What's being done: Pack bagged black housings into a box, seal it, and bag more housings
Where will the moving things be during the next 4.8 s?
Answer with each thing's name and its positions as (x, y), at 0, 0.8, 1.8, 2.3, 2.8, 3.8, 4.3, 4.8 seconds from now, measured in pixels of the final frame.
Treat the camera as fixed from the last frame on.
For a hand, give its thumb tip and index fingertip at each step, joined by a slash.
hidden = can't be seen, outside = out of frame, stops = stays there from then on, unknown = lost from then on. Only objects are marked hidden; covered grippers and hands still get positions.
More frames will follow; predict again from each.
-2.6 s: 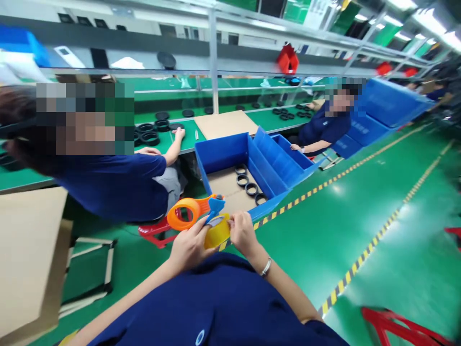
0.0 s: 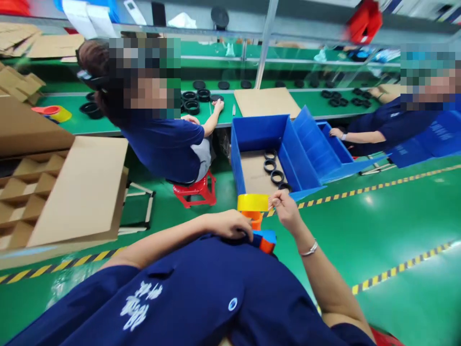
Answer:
orange and blue tape dispenser: (261, 235) (255, 236) (250, 235) (247, 237) (246, 208) (258, 222) (344, 300) outside
yellowish tape roll: (253, 203) (254, 219) (251, 214) (240, 218) (232, 199) hidden hidden hidden
left hand: (245, 239)/(250, 249) (240, 230)/(246, 225) (240, 248)/(236, 232) (234, 245)/(227, 235) (239, 221)/(228, 216) (261, 197)/(255, 202) unknown
right hand: (271, 197)/(269, 202) (267, 221)/(266, 225) (268, 228)/(266, 223) (273, 236)/(269, 239) (276, 212)/(271, 214) (250, 235)/(264, 215) (329, 309)/(352, 295) outside

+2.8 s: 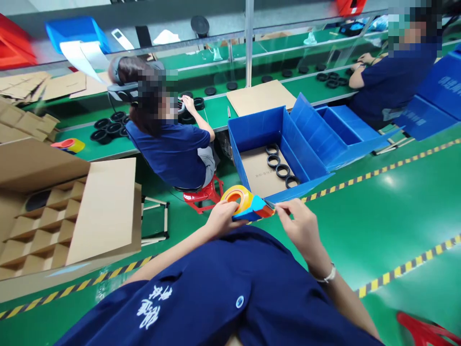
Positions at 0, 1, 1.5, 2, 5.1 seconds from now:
orange and blue tape dispenser: (252, 207) (267, 219) (370, 292) outside hidden
left hand: (247, 221)/(235, 216) (265, 194)/(261, 199) unknown
right hand: (280, 207)/(276, 209) (261, 233)/(273, 211) (355, 303)/(379, 286) outside unknown

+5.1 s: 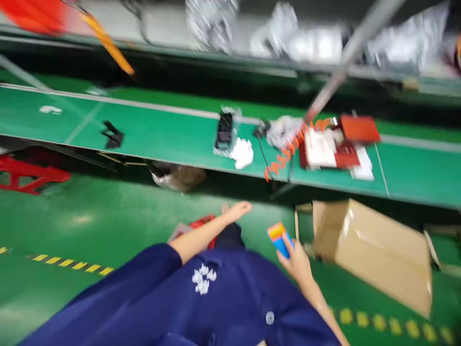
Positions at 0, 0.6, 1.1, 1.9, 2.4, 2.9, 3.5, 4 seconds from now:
orange and blue tape dispenser: (281, 240) (366, 311) (422, 271) (432, 271) outside (451, 304) outside outside
right hand: (263, 245)/(267, 229) (373, 338)/(369, 305) (437, 287)/(416, 264) (452, 285)/(428, 266) outside (430, 289)/(426, 284) outside outside

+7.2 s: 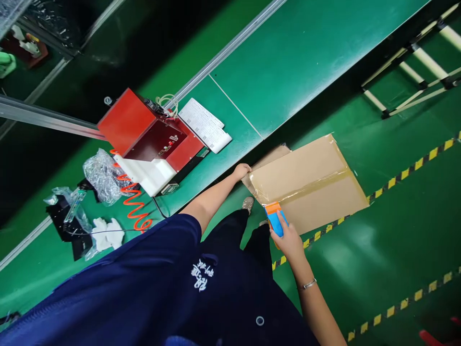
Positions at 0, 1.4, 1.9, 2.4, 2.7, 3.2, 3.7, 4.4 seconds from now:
orange and blue tape dispenser: (277, 219) (295, 262) (335, 261) (252, 119) stops
yellowish tape roll: hidden hidden (328, 270) (261, 122) stops
left hand: (253, 168)/(252, 169) (256, 182)/(252, 185) (258, 192)/(256, 188) (246, 211)/(251, 210) (287, 204)/(292, 197) (312, 200)/(308, 187) (322, 154)/(316, 144) (325, 137)/(320, 137)
right hand: (272, 230)/(277, 213) (298, 273)/(297, 258) (341, 261)/(334, 244) (247, 132)/(242, 117) (300, 166)/(301, 154) (336, 166)/(340, 161) (391, 200)/(379, 197) (362, 191)/(352, 191)

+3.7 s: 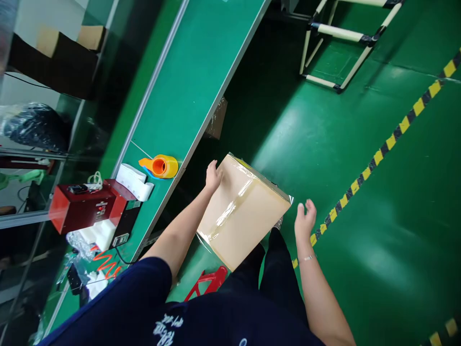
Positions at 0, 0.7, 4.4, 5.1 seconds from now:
left hand: (224, 173)/(220, 164) (235, 151)/(233, 152) (124, 290)/(127, 291) (98, 187)/(104, 182)
right hand: (294, 201)/(299, 196) (284, 193)/(283, 193) (117, 199)/(124, 193) (96, 181)/(110, 175)

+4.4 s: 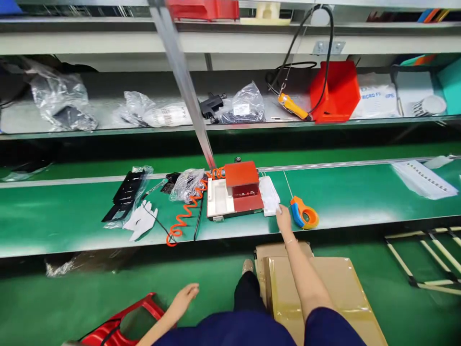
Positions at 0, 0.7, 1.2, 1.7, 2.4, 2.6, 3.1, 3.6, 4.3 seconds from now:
strip of white labels: (269, 195) (275, 196) (277, 197) (276, 203) stops
small white label: hidden hidden hidden (337, 249) outside outside (354, 276) (347, 271) (348, 272)
left hand: (207, 283)/(205, 285) (278, 193)/(279, 191) (277, 191)/(276, 192) (278, 203)/(275, 198) (335, 304)/(337, 292) (354, 307)/(350, 289) (347, 304)/(343, 286) (345, 304)/(337, 286) (346, 304)/(336, 285)
right hand: (273, 208)/(275, 207) (288, 193)/(285, 191) (285, 188)/(285, 188) (344, 255)/(336, 257) outside outside (356, 276)/(355, 277) (348, 272)/(349, 273) (349, 274)/(350, 274)

